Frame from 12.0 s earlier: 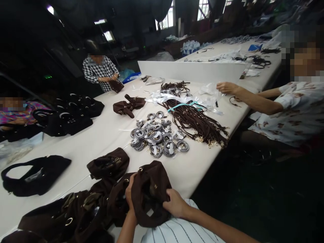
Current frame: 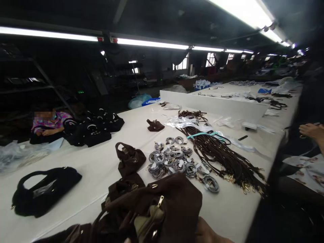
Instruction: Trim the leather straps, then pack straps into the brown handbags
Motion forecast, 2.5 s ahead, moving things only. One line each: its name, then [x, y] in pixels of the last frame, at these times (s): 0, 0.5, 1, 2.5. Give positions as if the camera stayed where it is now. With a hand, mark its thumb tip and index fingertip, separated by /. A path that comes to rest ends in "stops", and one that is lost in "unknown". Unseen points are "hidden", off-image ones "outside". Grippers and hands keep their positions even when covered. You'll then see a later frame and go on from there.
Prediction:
brown handbag: [159, 211] outside outside outside
right hand: [183, 242]/[172, 241] [187, 230]/[181, 206] outside [199, 239]/[190, 222]

